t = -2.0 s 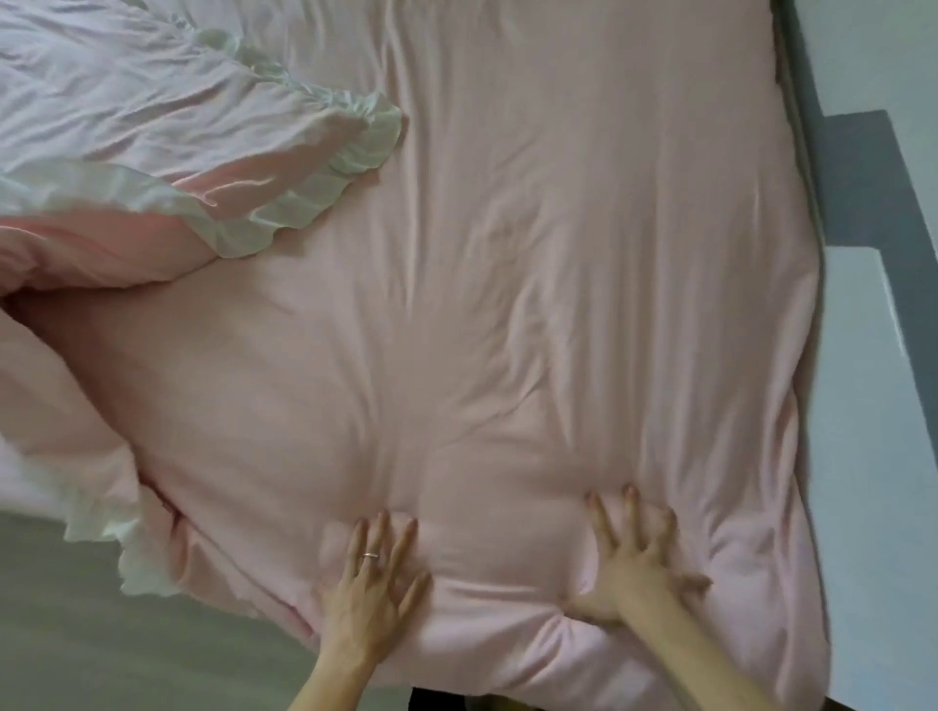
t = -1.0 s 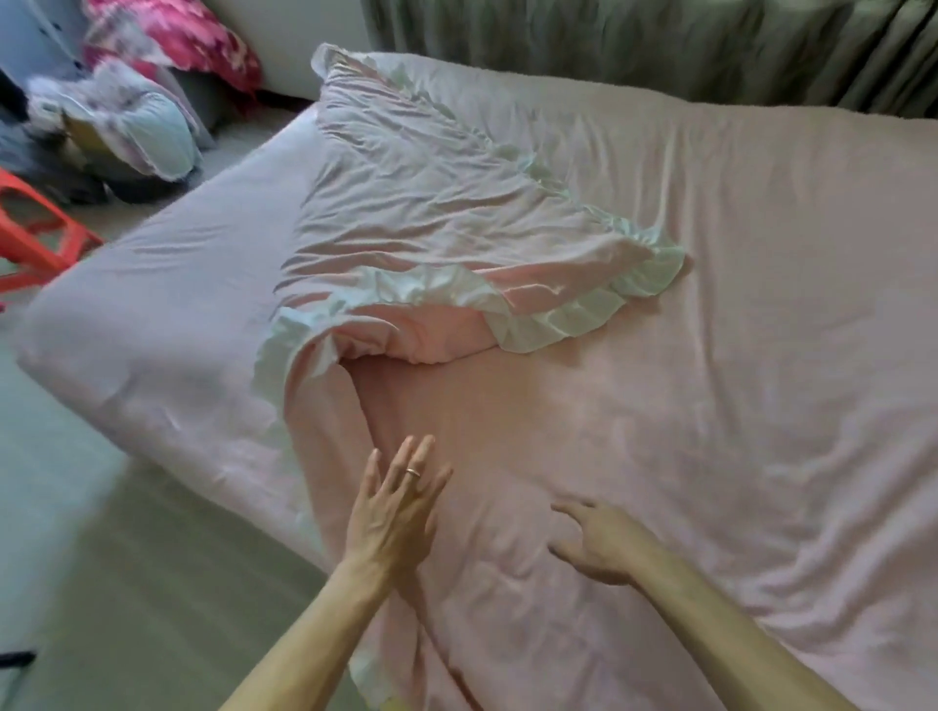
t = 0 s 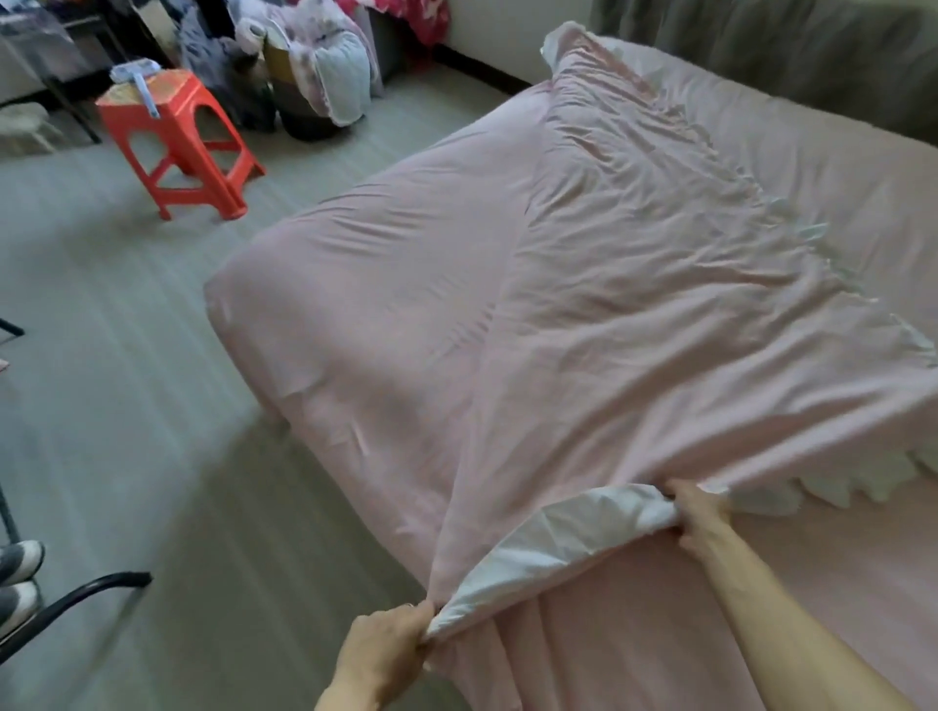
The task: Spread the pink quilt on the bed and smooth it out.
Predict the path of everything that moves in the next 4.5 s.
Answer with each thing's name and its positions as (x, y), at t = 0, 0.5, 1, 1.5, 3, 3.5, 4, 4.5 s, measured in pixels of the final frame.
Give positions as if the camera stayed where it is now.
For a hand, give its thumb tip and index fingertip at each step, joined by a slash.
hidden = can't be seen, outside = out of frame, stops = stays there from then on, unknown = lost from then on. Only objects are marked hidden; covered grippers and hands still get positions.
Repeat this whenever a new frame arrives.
pink quilt with white ruffles: (703, 381) (738, 380) (809, 364) (765, 334) (593, 175) (460, 101) (390, 78) (247, 24)
left hand: (430, 633)/(431, 604) (597, 515)/(577, 445) (581, 472)/(582, 457) (466, 432)/(468, 429) (144, 109)/(165, 129) (211, 168)/(223, 185) (147, 191)/(190, 163) (16, 103)/(44, 82)
right hand: (652, 480)/(659, 488) (664, 531)/(677, 536) (728, 510)/(720, 517) (798, 392)/(790, 408) (257, 146)/(288, 145) (126, 217)/(173, 217) (170, 80)/(273, 119) (112, 61)/(129, 73)

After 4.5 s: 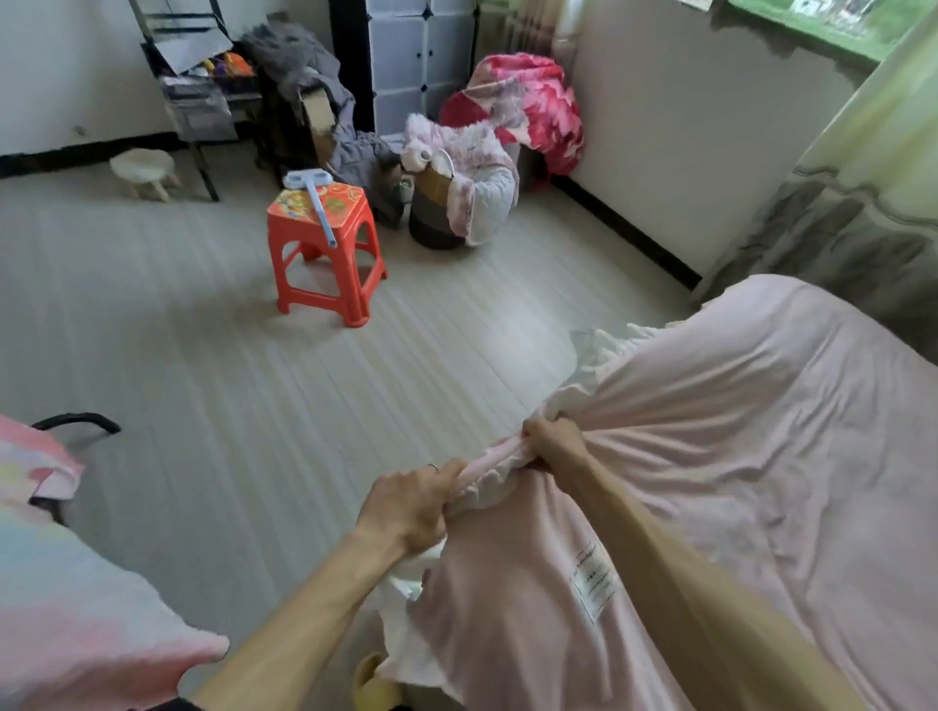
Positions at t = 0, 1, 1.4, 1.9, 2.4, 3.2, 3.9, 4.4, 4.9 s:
pink quilt with white ruffles: (733, 491) (608, 466) (633, 466) (683, 505) (779, 605) outside outside outside outside
left hand: (443, 505)/(464, 470) (439, 464)/(423, 469) (479, 444)/(472, 455) (470, 451)/(462, 445) (570, 535)/(576, 511) outside/(703, 707) outside outside outside
right hand: (520, 436)/(523, 439) (510, 490)/(538, 469) (549, 475)/(582, 464) (569, 481)/(580, 470) outside outside outside outside outside

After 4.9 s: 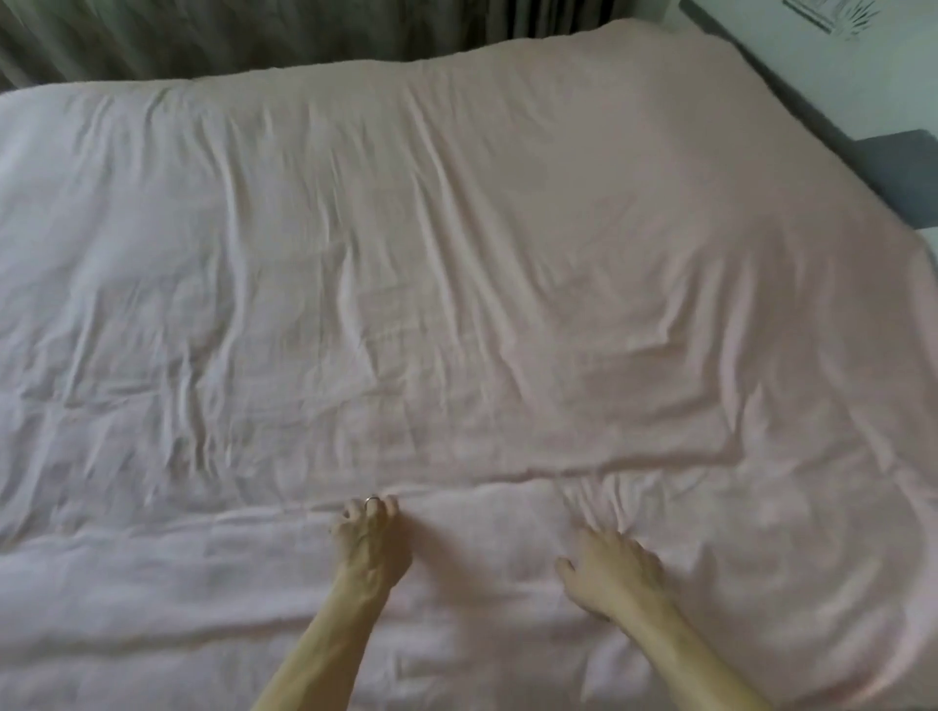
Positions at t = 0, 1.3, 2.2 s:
pink quilt with white ruffles: (440, 367) (612, 349) (681, 370)
left hand: (394, 538)/(386, 519) (753, 521)/(711, 475) (858, 592)/(801, 532)
right hand: (560, 552)/(584, 528) (817, 505)/(820, 465) outside

